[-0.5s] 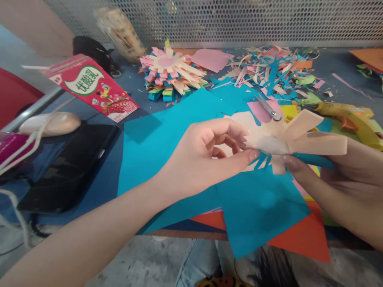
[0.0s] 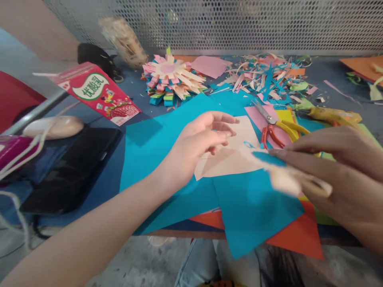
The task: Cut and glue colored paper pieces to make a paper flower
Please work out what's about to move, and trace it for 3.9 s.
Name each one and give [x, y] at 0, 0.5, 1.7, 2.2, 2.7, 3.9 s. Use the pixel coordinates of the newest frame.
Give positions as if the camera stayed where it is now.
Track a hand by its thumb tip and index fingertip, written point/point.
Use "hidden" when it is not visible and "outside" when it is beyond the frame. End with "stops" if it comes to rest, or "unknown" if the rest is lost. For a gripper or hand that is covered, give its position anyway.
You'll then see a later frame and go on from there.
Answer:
peach and blue paper flower: [282, 170] [267, 161] [260, 139] [270, 151] hidden [272, 158]
left hand: [232, 133]/[238, 126] [244, 146]/[246, 140] [239, 143]/[246, 141] [242, 162]/[254, 161] [237, 130]/[236, 141] [260, 182]/[253, 146]

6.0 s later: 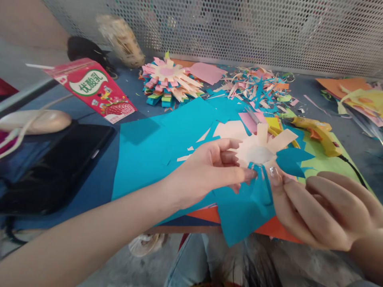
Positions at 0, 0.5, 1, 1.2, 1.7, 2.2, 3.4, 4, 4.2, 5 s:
peach and blue paper flower: [260, 153] [261, 153] [259, 146] [265, 135] [252, 145] [270, 150] [246, 128] [245, 130] [243, 128] [249, 138]
left hand: [260, 175]/[247, 148] [254, 167]/[244, 147] [243, 148]/[242, 137] [213, 121]/[211, 107] [199, 76]/[194, 84] [254, 150]/[247, 135] [243, 137]/[224, 127] [244, 141]/[225, 129] [241, 138]/[223, 126] [248, 152]/[233, 137]

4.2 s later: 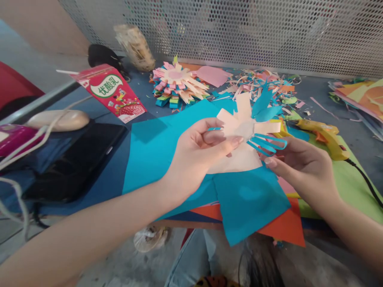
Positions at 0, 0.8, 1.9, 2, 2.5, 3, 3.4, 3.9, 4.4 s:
peach and blue paper flower: [246, 129] [251, 139] [250, 146] [250, 146] [250, 149] [251, 148] [248, 147] [245, 142] [251, 145]
left hand: [244, 139]/[226, 127] [250, 152]/[236, 137] [252, 159]/[241, 144] [253, 158]/[243, 144] [256, 162]/[244, 146] [259, 162]/[242, 141] [256, 158]/[239, 138] [252, 156]/[236, 137] [252, 152]/[237, 143]
right hand: [260, 159]/[265, 160] [261, 153]/[263, 157] [258, 159]/[256, 154] [257, 158]/[257, 156] [254, 162]/[259, 160] [257, 159]/[261, 159] [267, 159]/[267, 154] [274, 149]/[269, 148] [271, 145]/[271, 125]

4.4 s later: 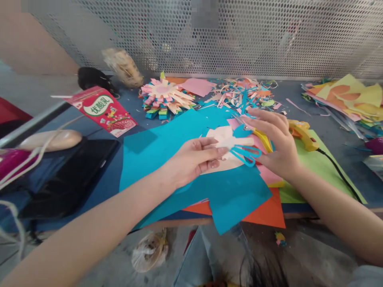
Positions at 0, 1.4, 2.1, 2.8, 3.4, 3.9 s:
peach and blue paper flower: [231, 145] [225, 147] [214, 161] [221, 146] [224, 151] [208, 145]
left hand: [230, 151]/[219, 145] [215, 122]/[218, 128] [223, 134]/[228, 136] [192, 120]/[195, 112] [237, 164]/[242, 154] [215, 129]/[205, 110]
right hand: [246, 142]/[241, 126] [238, 132]/[228, 124] [229, 133]/[225, 133] unknown

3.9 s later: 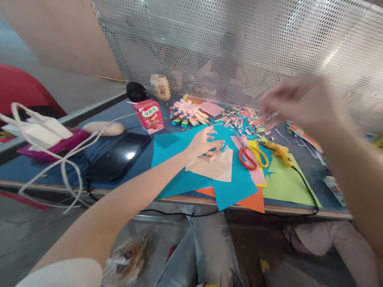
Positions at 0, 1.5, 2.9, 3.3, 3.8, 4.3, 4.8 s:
left hand: [224, 140]/[217, 127] [233, 149]/[224, 126] [232, 156]/[243, 149] [230, 152]/[239, 143] [227, 144]/[235, 134] [224, 144]/[237, 136] [223, 139]/[229, 127]
right hand: [258, 106]/[251, 106] [236, 151]/[234, 153] [244, 148]/[236, 140] [245, 158]/[237, 139] [242, 158]/[233, 145] [243, 158]/[231, 144] [235, 162]/[226, 149]

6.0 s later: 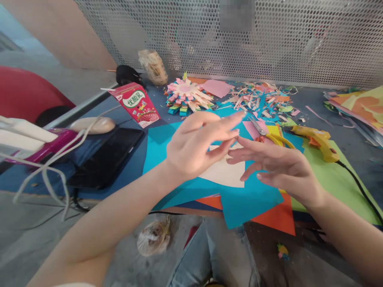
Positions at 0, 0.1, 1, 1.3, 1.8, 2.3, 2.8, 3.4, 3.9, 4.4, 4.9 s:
left hand: [233, 140]/[250, 130] [232, 144]/[257, 139] [245, 150]/[256, 94] unknown
right hand: [256, 178]/[241, 141] [258, 182]/[242, 141] [254, 183]/[259, 141] [259, 184]/[278, 137] [255, 182]/[271, 134] [261, 179]/[272, 141] [258, 171]/[261, 158] [249, 169]/[255, 157] [255, 161]/[258, 157] [246, 168]/[246, 160] [272, 152]/[279, 145]

